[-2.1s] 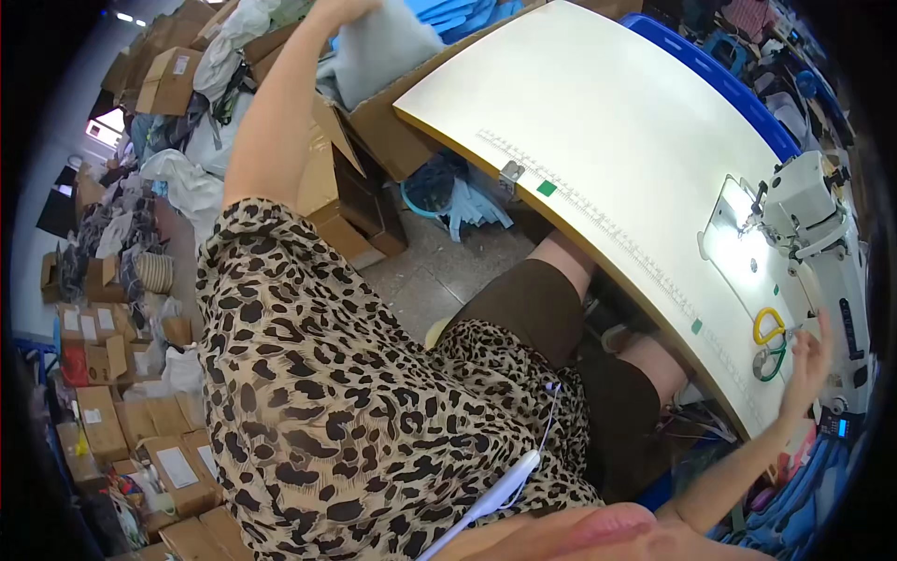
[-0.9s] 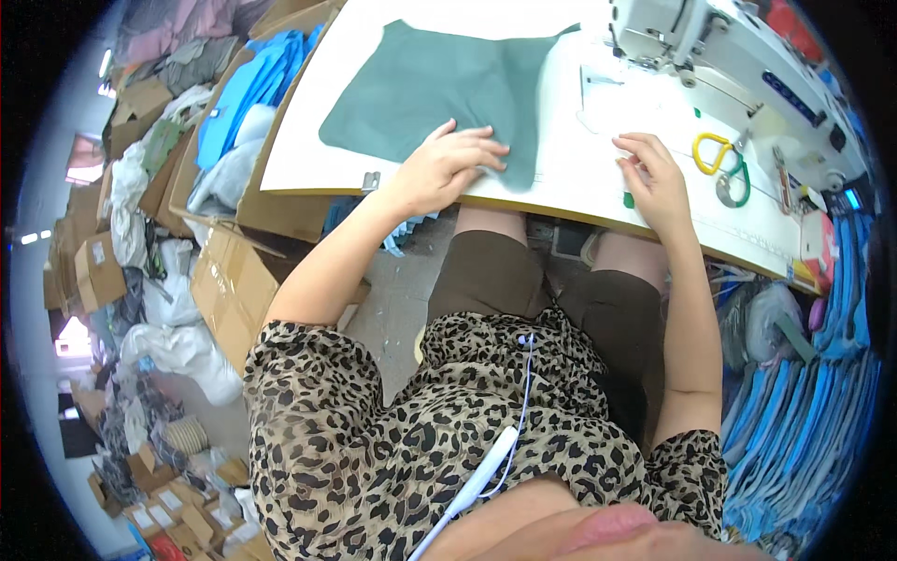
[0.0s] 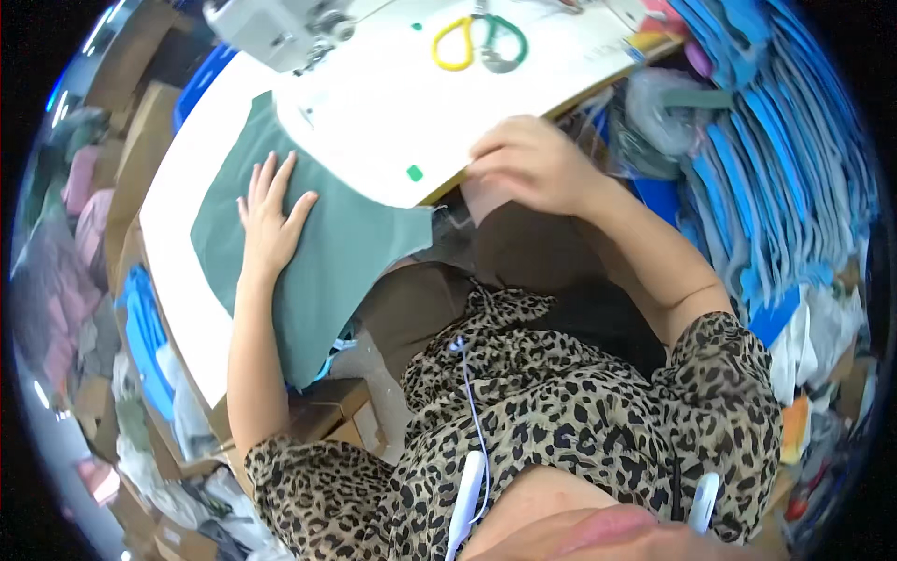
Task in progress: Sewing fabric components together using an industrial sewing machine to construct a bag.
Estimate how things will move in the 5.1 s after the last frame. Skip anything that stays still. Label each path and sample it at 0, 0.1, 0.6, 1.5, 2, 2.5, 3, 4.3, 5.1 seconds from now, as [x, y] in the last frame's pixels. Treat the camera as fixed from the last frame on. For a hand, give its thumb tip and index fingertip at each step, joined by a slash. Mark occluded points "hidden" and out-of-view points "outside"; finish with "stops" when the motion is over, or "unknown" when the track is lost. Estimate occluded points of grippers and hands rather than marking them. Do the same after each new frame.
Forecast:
dark green padded fabric panel: [308, 245] [319, 226] [320, 229] [281, 266] [331, 246] [336, 259] [362, 238] stops
green fabric strip: [697, 98] [697, 98] [698, 108] [308, 229] [339, 211] [352, 215] [380, 179] [362, 185] [370, 181]
left hand: [319, 187]/[298, 150] [329, 181]/[307, 142] [326, 187]/[302, 150] [280, 149]/[280, 146] [283, 90]/[278, 77] [300, 112]/[302, 100] [353, 131]/[344, 106] [351, 139]/[345, 111] [360, 133]/[324, 93]
right hand: [487, 183]/[477, 174] [623, 130]/[619, 122] [720, 108]/[713, 94] [357, 217]/[327, 227] [313, 148]/[295, 153] [356, 152]/[336, 163] [406, 141]/[370, 149] [402, 137]/[374, 146] [392, 122]/[371, 127]

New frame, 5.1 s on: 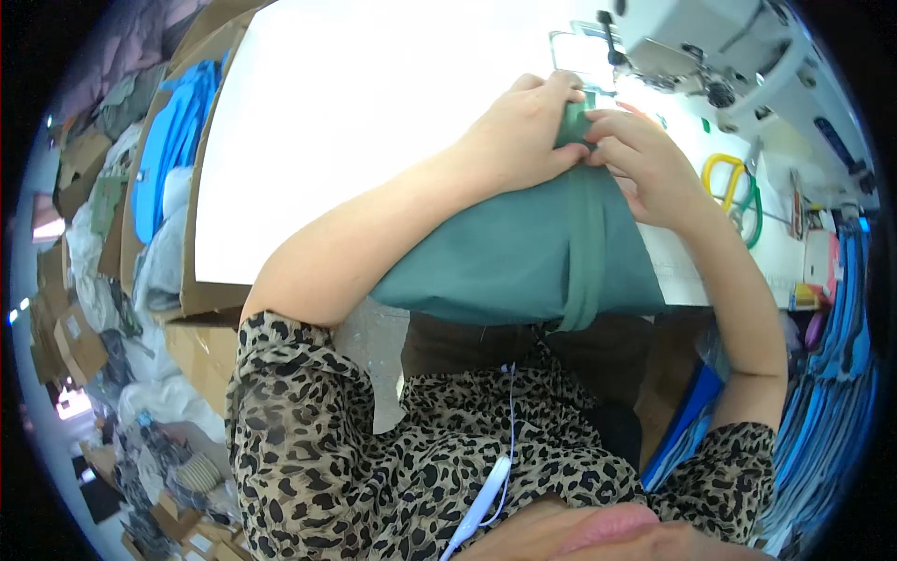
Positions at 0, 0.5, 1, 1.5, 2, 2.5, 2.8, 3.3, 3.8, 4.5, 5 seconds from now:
dark green padded fabric panel: [526, 241] [530, 257] [514, 229] [519, 234] [516, 231] [536, 225] [603, 212] [604, 213] [685, 313] hidden hidden
green fabric strip: [587, 217] [618, 220] [617, 207] [625, 219] [621, 208] [589, 211] [590, 158] [588, 179] hidden hidden hidden
bright blue lining panel: [168, 147] [168, 147] [168, 147] [158, 162] [123, 165] [330, 197] [450, 255] [445, 268] [543, 263] stops
left hand: [579, 149]/[581, 90] [593, 150]/[585, 93] [185, 146]/[172, 143] [178, 213]/[175, 211] [122, 133]/[122, 119] [260, 239]/[252, 224] [384, 400]/[403, 381] [396, 107]/[373, 97] [554, 124]/[548, 81] [554, 129]/[585, 117] [555, 131]/[587, 121]
right hand: [612, 169]/[603, 162] [630, 161]/[619, 158] [644, 161]/[620, 152] [627, 169]/[631, 168] [628, 161]/[629, 160] [619, 161]/[608, 152] [615, 155]/[602, 150] [613, 159]/[604, 150] [609, 158]/[601, 146] [605, 173]/[601, 155] [608, 178]/[601, 160]

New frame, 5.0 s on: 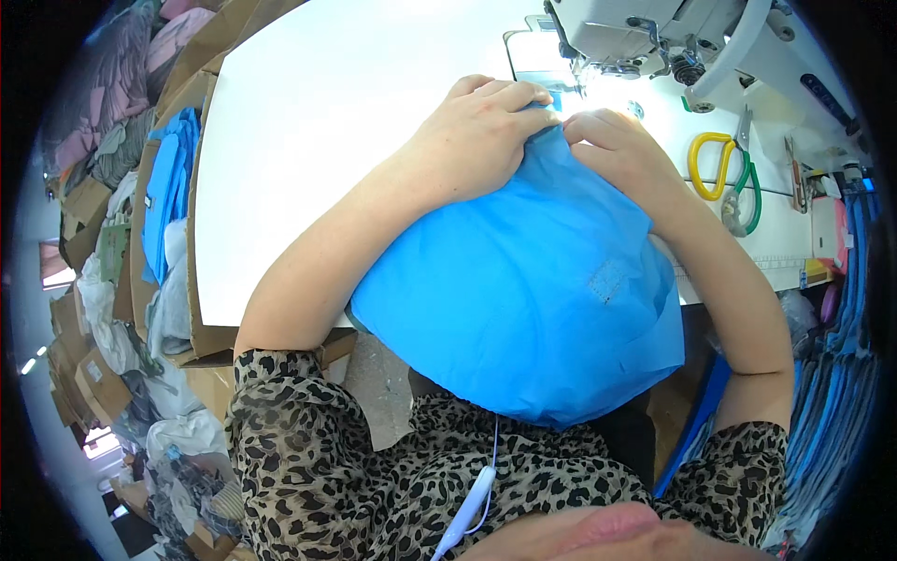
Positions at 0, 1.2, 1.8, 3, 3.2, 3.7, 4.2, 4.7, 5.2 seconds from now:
bright blue lining panel: [526, 273] [528, 280] [543, 291] [586, 279] [587, 279] [580, 285] [592, 288] stops
left hand: [516, 134]/[550, 117] [510, 133]/[547, 110] [545, 145]/[576, 122] [556, 133]/[577, 111] [551, 130]/[575, 108] [558, 174]/[582, 145] [542, 174]/[567, 140] [551, 178]/[585, 147] [545, 175]/[581, 141]
right hand: [582, 176]/[571, 158] [576, 177]/[569, 159] [618, 179]/[607, 171] [625, 155]/[623, 151] [622, 152]/[620, 149] [624, 193]/[610, 183] [619, 192]/[603, 178] stops

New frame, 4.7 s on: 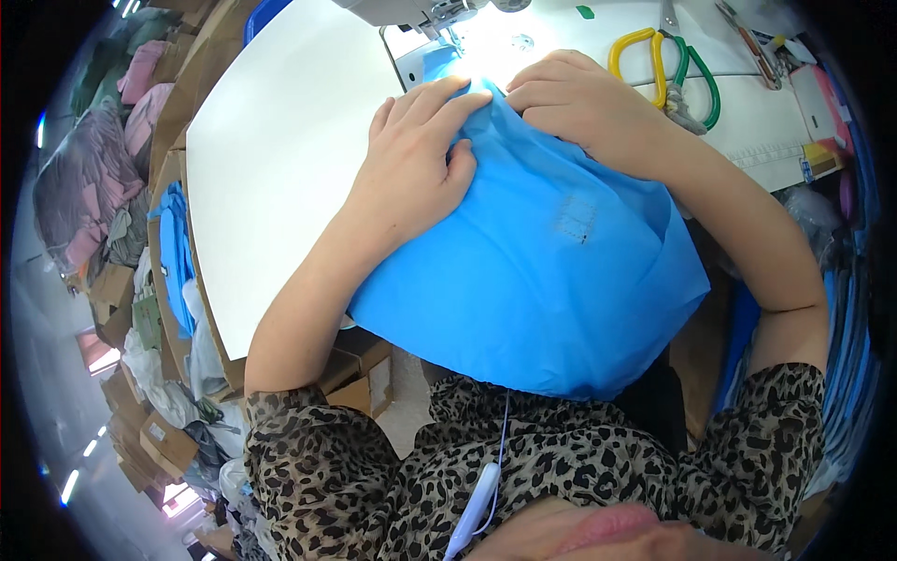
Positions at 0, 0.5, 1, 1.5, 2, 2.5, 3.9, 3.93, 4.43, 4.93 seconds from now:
dark green padded fabric panel: hidden hidden hidden [707, 237] [694, 237] [689, 226] [611, 231] [611, 231] [625, 239] [635, 240]
bright blue lining panel: [526, 241] [522, 243] [523, 243] [522, 239] [497, 239] [498, 236] [448, 240] stops
left hand: [460, 144]/[484, 100] [453, 143]/[477, 96] [451, 138]/[478, 95] [448, 113]/[472, 72] [475, 148]/[474, 99] [478, 148]/[478, 91] [464, 141]/[466, 102] [464, 140]/[465, 102] [462, 139]/[472, 98] [466, 134]/[489, 98]
right hand: [537, 130]/[518, 122] [530, 128]/[513, 122] [534, 128]/[520, 122] [535, 94]/[512, 91] [556, 146]/[534, 127] [541, 129]/[527, 116] [534, 143]/[516, 138] [535, 140]/[518, 136] [547, 126]/[525, 124] [543, 126]/[528, 121]

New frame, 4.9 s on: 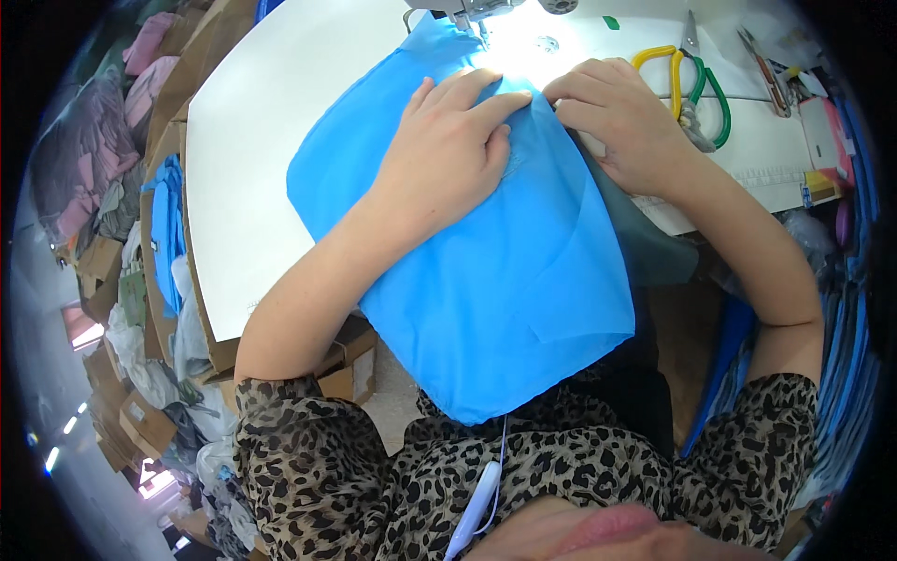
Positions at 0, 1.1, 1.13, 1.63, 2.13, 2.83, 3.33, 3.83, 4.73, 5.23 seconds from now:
dark green padded fabric panel: [648, 247] [646, 244] [646, 243] [623, 246] [602, 227] [611, 238] [618, 237] [621, 237] [622, 235] [583, 179]
green fabric strip: hidden hidden hidden hidden hidden [551, 185] [557, 184] [574, 208] [579, 203] [539, 150]
bright blue lining panel: [469, 227] [468, 225] [467, 225] [446, 216] [436, 195] [428, 187] [425, 186] [423, 186] [422, 189] [402, 166]
left hand: [494, 126]/[521, 94] [496, 120]/[521, 90] [497, 119]/[521, 89] [491, 111]/[510, 85] [484, 102]/[505, 73] [469, 115]/[480, 85] [475, 115]/[499, 86] [515, 137]/[524, 101] [514, 134]/[525, 96] [475, 90]/[491, 63]
right hand: [569, 128]/[556, 121] [567, 125]/[554, 118] [566, 124]/[554, 117] [556, 123]/[540, 115] [556, 99]/[530, 86] [570, 138]/[549, 126] [568, 133]/[551, 121] [567, 134]/[554, 123] [570, 137]/[549, 124] [540, 94]/[519, 78]

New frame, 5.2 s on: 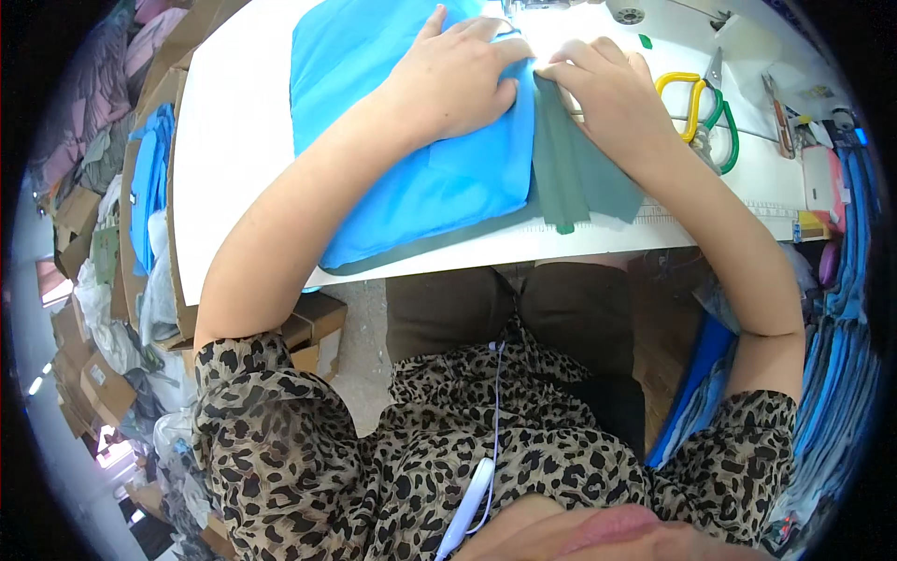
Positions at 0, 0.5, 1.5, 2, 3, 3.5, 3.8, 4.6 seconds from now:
dark green padded fabric panel: [596, 182] [589, 181] [562, 185] [539, 190] [550, 189] [542, 158] [546, 125] [494, 126]
green fabric strip: [556, 147] [554, 156] [551, 133] [560, 147] [569, 154] [565, 121] [565, 99] [517, 100]
bright blue lining panel: [413, 140] [414, 121] [408, 117] [414, 106] [411, 109] [403, 93] [397, 65] [396, 48]
left hand: [504, 76]/[524, 54] [483, 90]/[515, 84] [475, 97]/[510, 89] [511, 109]/[530, 80] [510, 106]/[544, 87] [479, 94]/[528, 67] [485, 79]/[525, 55] [452, 61]/[451, 59]
right hand: [568, 92]/[550, 73] [582, 132]/[560, 115] [577, 124]/[568, 108] [580, 126]/[566, 110] [580, 125]/[567, 109] [579, 129]/[555, 89] [576, 113]/[550, 75] [573, 129]/[542, 102]

